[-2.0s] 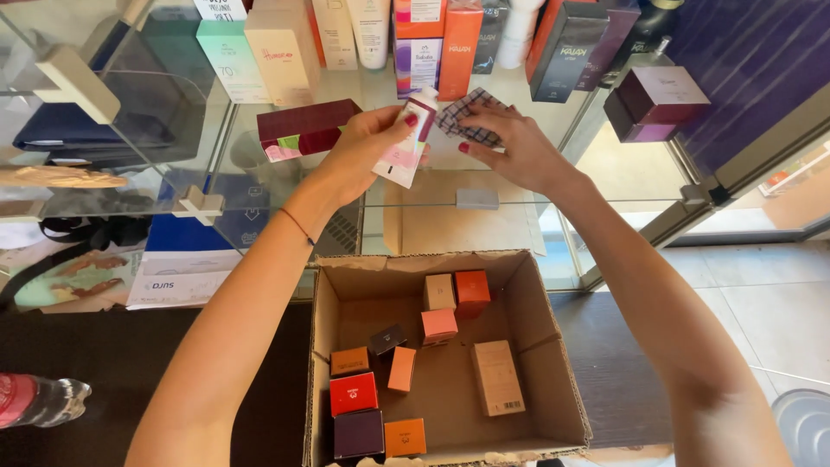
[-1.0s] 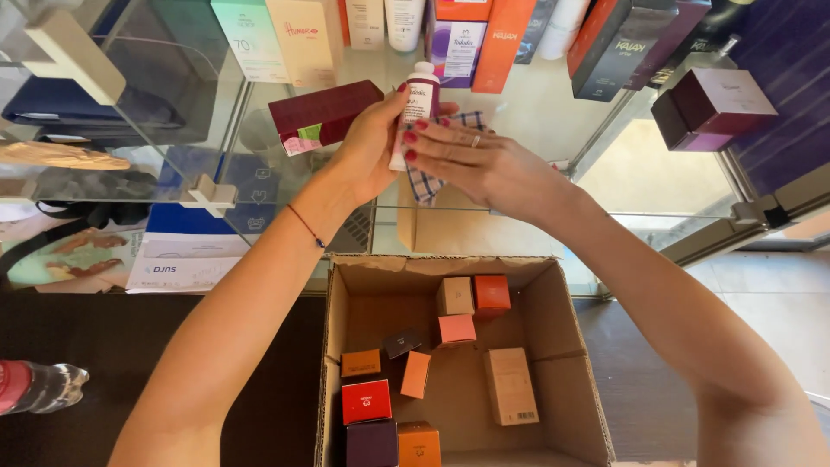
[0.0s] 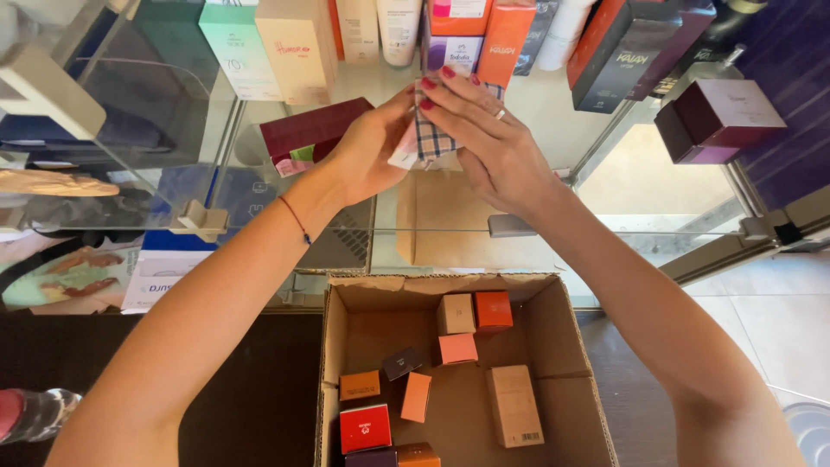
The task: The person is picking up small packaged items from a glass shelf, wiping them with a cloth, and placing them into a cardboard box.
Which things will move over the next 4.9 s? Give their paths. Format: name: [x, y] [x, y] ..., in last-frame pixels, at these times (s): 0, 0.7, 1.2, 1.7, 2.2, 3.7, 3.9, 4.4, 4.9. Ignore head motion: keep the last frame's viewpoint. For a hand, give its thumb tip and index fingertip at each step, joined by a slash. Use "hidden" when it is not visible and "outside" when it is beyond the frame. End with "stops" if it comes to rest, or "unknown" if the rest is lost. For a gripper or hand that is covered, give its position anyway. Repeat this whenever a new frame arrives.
checkered cloth: [444, 127] [432, 149] [430, 170] [497, 80] [472, 124] [478, 163] stops
white and maroon cream tube: [410, 140] [427, 106] [419, 109] [434, 129] [421, 105] [496, 72] [486, 75] [454, 110] [434, 116]
maroon and green Tododia box: [315, 135] [315, 135] [315, 135] [315, 135] [315, 135] [373, 127] [370, 128] [375, 132] [375, 135]
left hand: [420, 90]/[448, 90] [392, 76]/[447, 92] [378, 68]/[444, 92] [441, 124]/[443, 78] [423, 106]/[417, 67] [435, 137]/[431, 84] [438, 131]/[425, 72] [446, 150]/[435, 87] [443, 148]/[437, 86]
right hand: [464, 131]/[426, 106] [450, 154]/[412, 135] [441, 177]/[408, 174] [526, 104]/[507, 50] [489, 130]/[464, 92] [540, 80]/[552, 53] [525, 84]/[539, 67] [476, 108]/[486, 92] [451, 136]/[441, 92]

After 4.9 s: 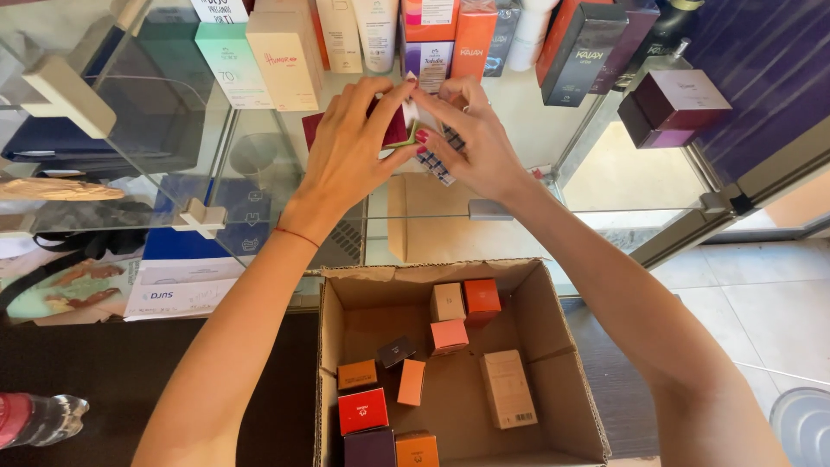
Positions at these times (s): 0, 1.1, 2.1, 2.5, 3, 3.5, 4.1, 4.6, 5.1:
checkered cloth: [441, 154] [441, 154] [441, 154] [441, 154] [441, 154] [441, 154] [441, 154] [424, 141] [429, 138]
maroon and green Tododia box: [355, 132] [356, 131] [362, 134] [361, 129] [361, 131] [361, 135] [361, 135] [338, 104] [370, 108]
left hand: [421, 144]/[410, 86] [416, 140]/[416, 108] [431, 147]/[431, 118] [428, 134]/[409, 132] [419, 141]/[397, 124] [418, 129]/[401, 126] [421, 133]/[399, 124] [362, 87]/[327, 67] [404, 138]/[372, 103]
right hand: [427, 132]/[414, 91] [450, 121]/[426, 111] [430, 130]/[429, 119] [431, 131]/[429, 108] [423, 143]/[416, 125] [423, 139]/[414, 123] [417, 153]/[407, 140] [414, 163]/[413, 136] [457, 153]/[442, 140]

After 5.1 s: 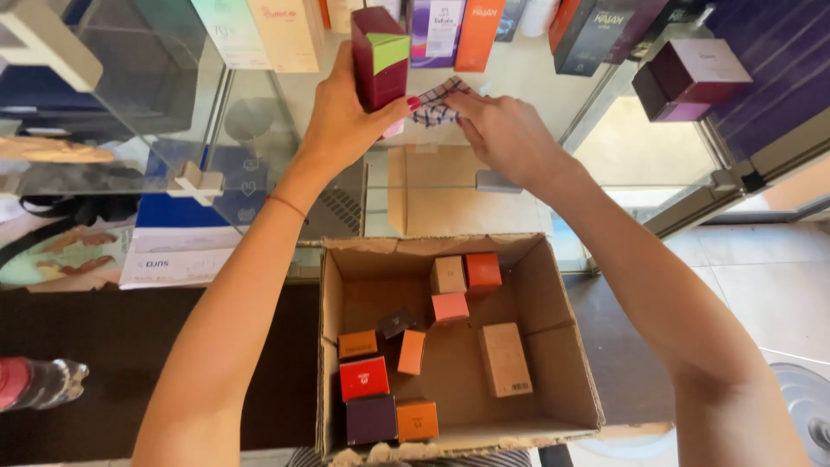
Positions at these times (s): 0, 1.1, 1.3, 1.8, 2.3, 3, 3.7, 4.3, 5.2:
checkered cloth: [438, 104] [509, 187] [443, 165] [447, 162] [440, 180] [475, 157] [481, 158] [494, 113] [449, 149]
maroon and green Tododia box: [380, 67] [427, 171] [441, 170] [441, 155] [415, 122] [427, 170] [426, 150] [410, 124] [536, 48]
left hand: [413, 103]/[380, 63] [455, 195]/[423, 166] [387, 160]/[437, 119] [437, 137]/[462, 121] [391, 119]/[422, 100] [435, 155]/[415, 100] [447, 173]/[422, 121] [424, 150]/[394, 107] [457, 101]/[433, 33]
right hand: [466, 122]/[451, 107] [541, 182]/[523, 142] [470, 184]/[452, 154] [480, 188]/[457, 144] [463, 214]/[446, 166] [486, 177]/[451, 149] [485, 167]/[461, 148] [521, 119]/[502, 83] [505, 97]/[519, 48]

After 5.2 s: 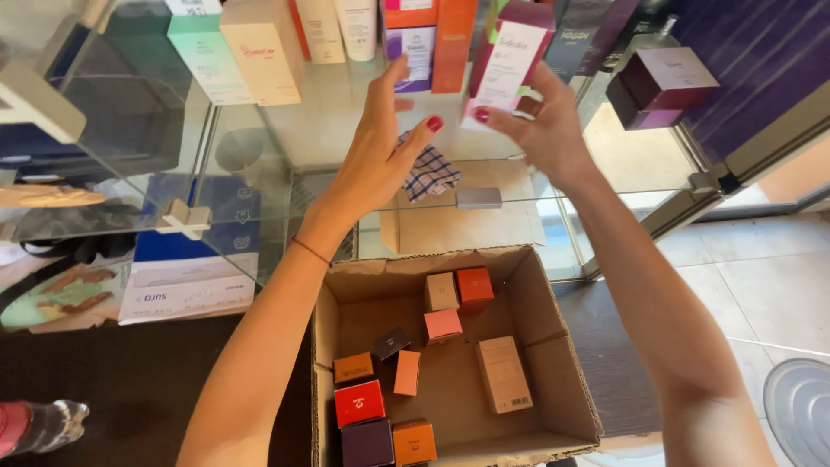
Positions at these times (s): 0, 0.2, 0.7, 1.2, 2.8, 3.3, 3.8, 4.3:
checkered cloth: [429, 171] [429, 171] [430, 171] [431, 173] [431, 173] [429, 173] [396, 155] [370, 154]
maroon and green Tododia box: [507, 67] [557, 59] [578, 58] [577, 59] [603, 58] [605, 55] [606, 52] [608, 48]
left hand: [432, 124]/[405, 61] [423, 138]/[417, 105] [423, 152]/[429, 128] [428, 153]/[431, 132] [429, 156]/[430, 137] [429, 158]/[430, 138] [397, 142]/[396, 120] [333, 126]/[353, 116]
right hand: [481, 115]/[490, 68] [530, 102]/[556, 69] [551, 97]/[593, 54] [555, 102]/[577, 63] [591, 68]/[628, 8] unknown

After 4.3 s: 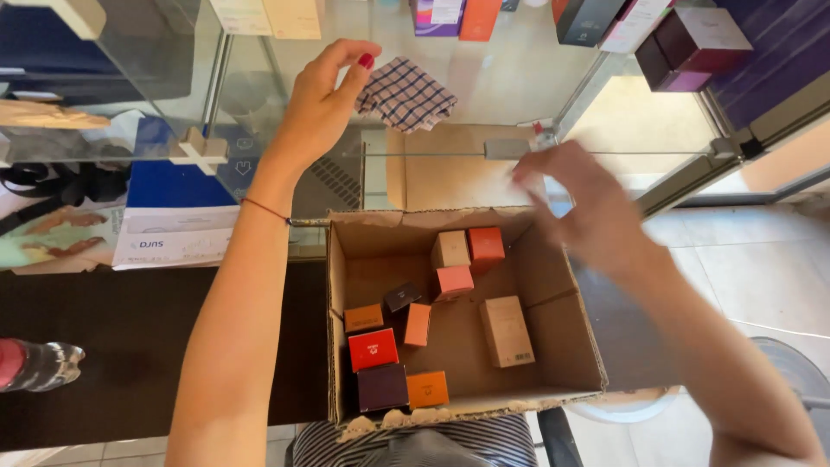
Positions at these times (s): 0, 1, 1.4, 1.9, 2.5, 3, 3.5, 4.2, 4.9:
pink patterned box: [454, 283] [481, 103] [414, 25] [390, 36] [391, 47] [390, 41] [387, 37] stops
left hand: [364, 62]/[382, 56] [338, 42]/[357, 11] [435, 81]/outside [417, 69]/[414, 4] [431, 73]/[419, 17] [428, 65]/[416, 4] [426, 63]/[414, 4] [427, 72]/[415, 9] [429, 64]/[409, 7]
right hand: [526, 186]/[515, 180] [535, 84]/[529, 42] [443, 23]/outside [424, 37]/[420, 7] [426, 41]/[421, 3] [427, 34]/[417, 2] [444, 25]/outside [421, 38]/[433, 7] [438, 30]/[440, 40]

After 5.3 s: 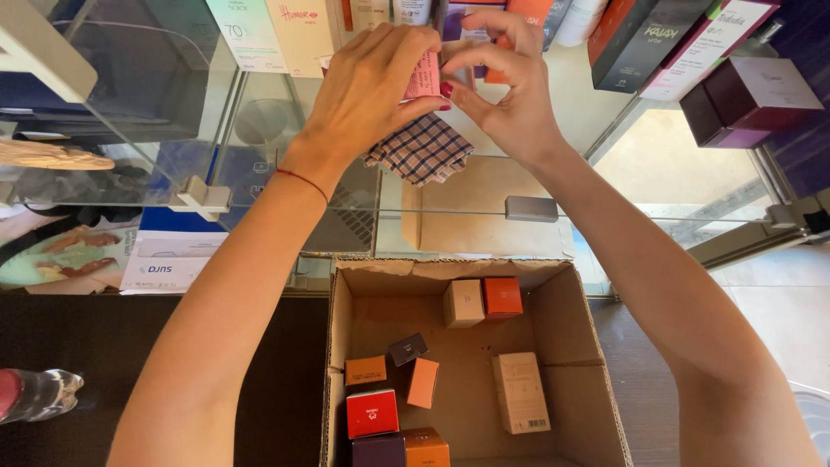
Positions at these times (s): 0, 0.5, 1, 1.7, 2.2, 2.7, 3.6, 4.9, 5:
checkered cloth: [421, 149] [421, 149] [421, 149] [421, 149] [420, 152] [485, 38] [434, 99] [451, 73] [443, 103]
pink patterned box: [405, 78] [404, 77] [405, 78] [325, 78] stops
pink and red cream tube: hidden hidden [447, 73] [465, 60] [421, 39] [397, 50] [417, 49] [416, 61] [419, 51]
left hand: [446, 108]/[429, 50] [445, 110]/[431, 46] [452, 109]/[435, 49] [429, 72]/[431, 34] [425, 64]/[419, 16] [381, 22]/[419, 41] [403, 25]/[451, 54] [423, 57]/[438, 40] [426, 58]/[434, 35]
right hand: [444, 80]/[445, 76] [442, 78]/[440, 49] [454, 79]/[447, 64] [534, 30]/[512, 13] [419, 148]/[433, 114] [508, 58]/[507, 39] [432, 128]/[400, 114] [443, 113]/[420, 88] [432, 139]/[406, 120]

